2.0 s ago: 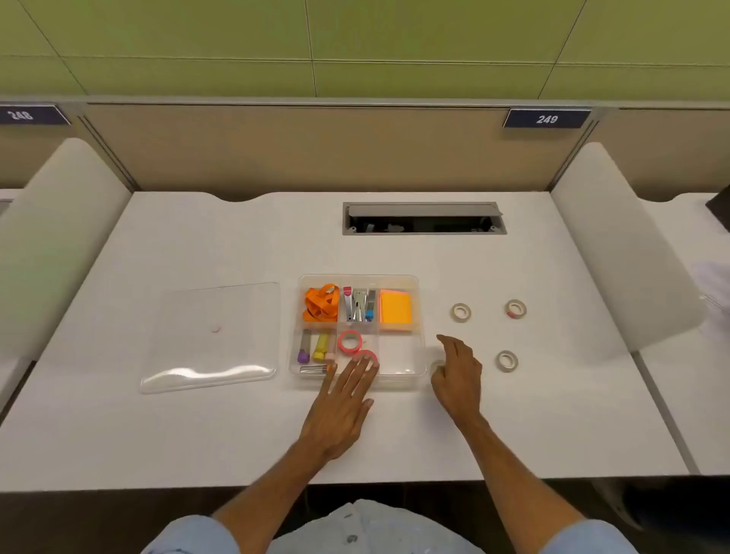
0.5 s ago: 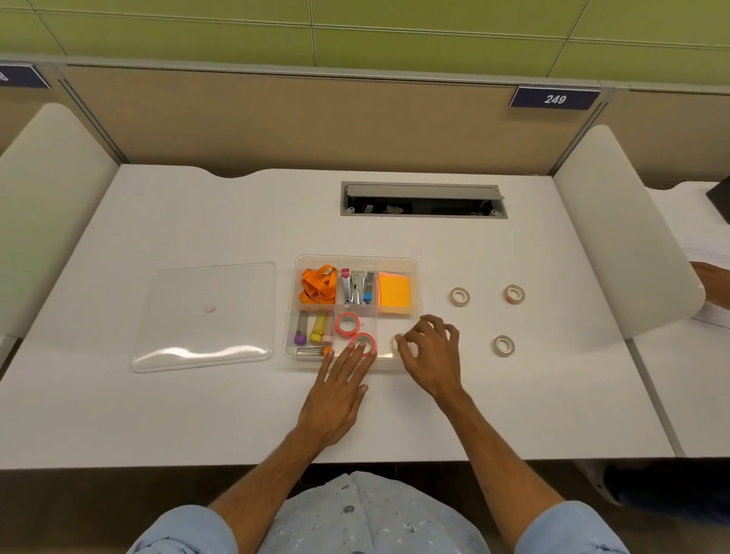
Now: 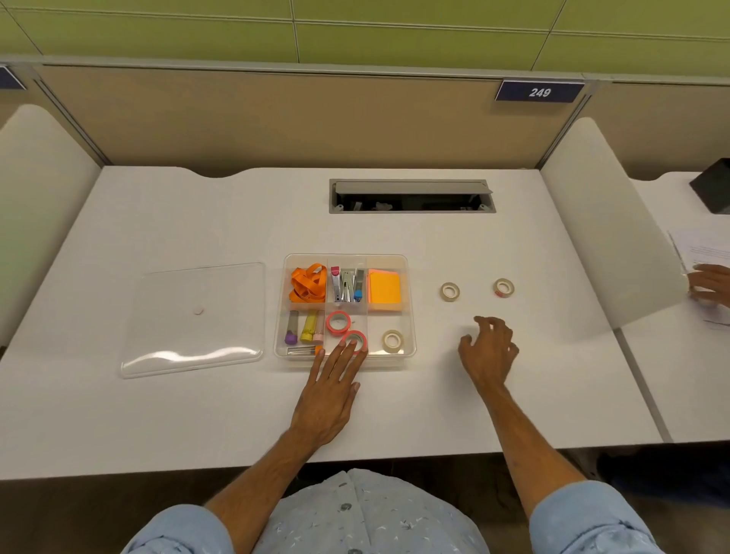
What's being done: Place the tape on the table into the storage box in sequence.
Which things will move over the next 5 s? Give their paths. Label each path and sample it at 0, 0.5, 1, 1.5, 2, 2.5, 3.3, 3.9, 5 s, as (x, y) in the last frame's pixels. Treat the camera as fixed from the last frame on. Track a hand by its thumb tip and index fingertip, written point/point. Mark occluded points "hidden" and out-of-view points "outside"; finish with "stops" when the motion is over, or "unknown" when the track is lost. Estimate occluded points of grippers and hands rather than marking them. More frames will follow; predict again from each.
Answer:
small clear tape roll: (488, 341) (484, 344) (434, 324) (379, 340) stops
small clear tape roll: (449, 291) (449, 291) (449, 291) (449, 291) (449, 291) (449, 291) (443, 320) (392, 337) (392, 339)
right hand: (471, 339)/(479, 322) (483, 362)/(487, 339) (431, 333)/(441, 318) (384, 345)/(383, 324) (423, 321)/(412, 310) (449, 312)/(455, 291) (440, 324)/(446, 315) (389, 348)/(388, 323) (491, 317)/(501, 299)

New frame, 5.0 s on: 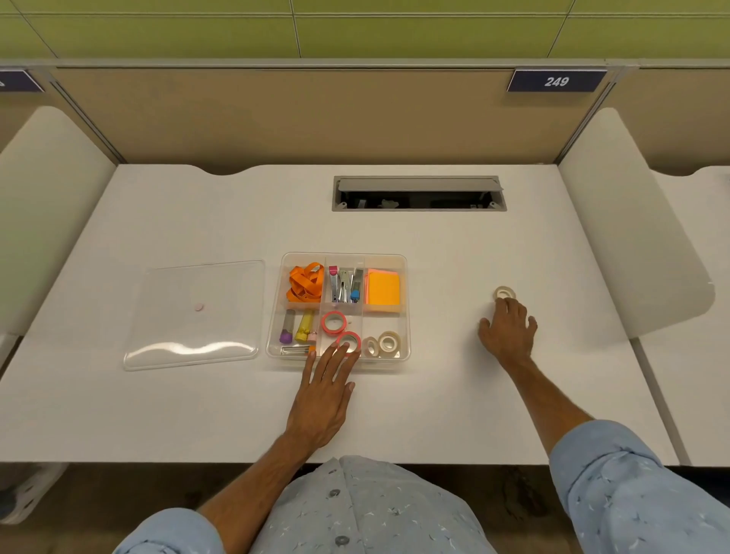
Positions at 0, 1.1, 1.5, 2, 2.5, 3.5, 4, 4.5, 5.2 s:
small clear tape roll: (389, 342) (389, 342) (389, 342) (389, 342) (388, 341) (387, 341) (388, 341) (373, 321) (371, 320)
tape roll with red mark: (504, 296) (384, 326) (384, 324) (379, 323) (368, 321) (369, 322) (369, 322) hidden hidden
right hand: (492, 323)/(504, 304) (385, 333)/(388, 312) (398, 329)/(394, 316) (383, 344)/(387, 312) (368, 333)/(375, 311) (378, 347)/(386, 327) (379, 346)/(387, 327) (366, 321)/(383, 306) (374, 317)/(386, 299)

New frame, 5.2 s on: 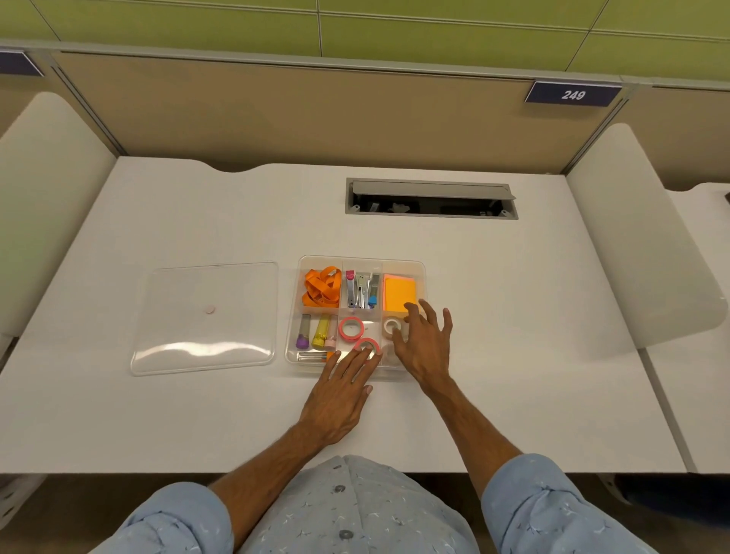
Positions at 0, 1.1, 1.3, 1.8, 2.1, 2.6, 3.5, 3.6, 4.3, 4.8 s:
small clear tape roll: hidden hidden hidden hidden (410, 343) (410, 341) (393, 352) stops
right hand: (398, 325)/(407, 307) (402, 354)/(388, 342) (403, 354)/(390, 341) (405, 356)/(388, 348) (407, 350)/(406, 327) (403, 351)/(408, 328) (394, 350)/(405, 349) (399, 351)/(406, 350) (398, 358)/(396, 345) (414, 343)/(406, 335)

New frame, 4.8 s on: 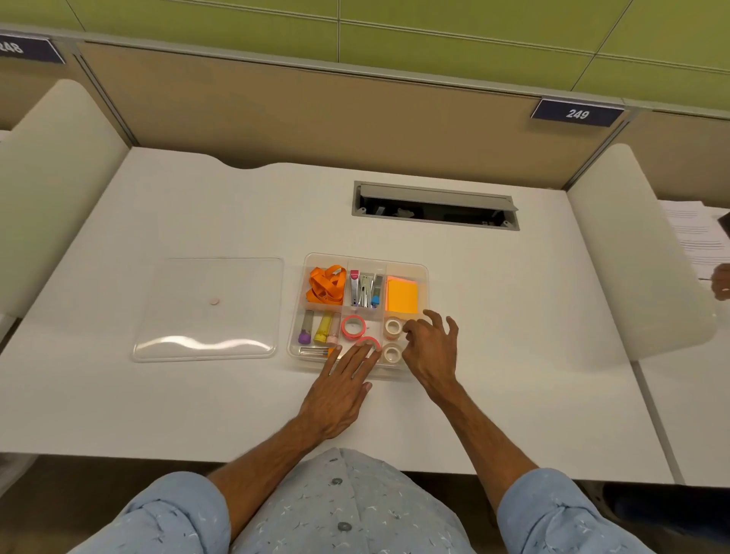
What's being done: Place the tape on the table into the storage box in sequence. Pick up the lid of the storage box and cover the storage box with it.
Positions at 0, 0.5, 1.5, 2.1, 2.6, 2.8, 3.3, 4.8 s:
clear plastic box lid: (213, 305) (213, 305) (213, 305) (186, 301) (179, 281) (183, 266) (252, 266) (363, 310)
left hand: (369, 380)/(373, 349) (296, 352)/(292, 321) (209, 364)/(204, 328) (185, 334)/(199, 307) (150, 272)/(80, 243) (112, 260)/(48, 244) (160, 266)/(161, 250) (306, 308)/(301, 289)
right hand: (414, 343)/(408, 334) (342, 316)/(334, 292) (246, 353)/(244, 342) (231, 335)/(226, 303) (251, 282)/(237, 276) (256, 268)/(249, 253) (324, 265)/(324, 254) (436, 317)/(436, 305)

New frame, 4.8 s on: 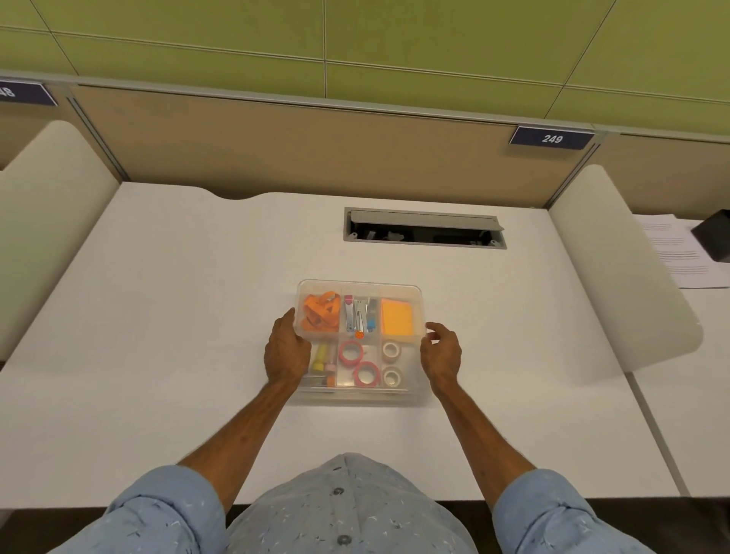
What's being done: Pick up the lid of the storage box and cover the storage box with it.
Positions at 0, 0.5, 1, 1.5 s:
left hand: (303, 337)/(297, 317) (317, 339)/(302, 314) (321, 344)/(301, 318) (322, 316)/(312, 293)
right hand: (432, 339)/(432, 327) (408, 342)/(418, 319) (398, 345)/(417, 319) (397, 321)/(408, 298)

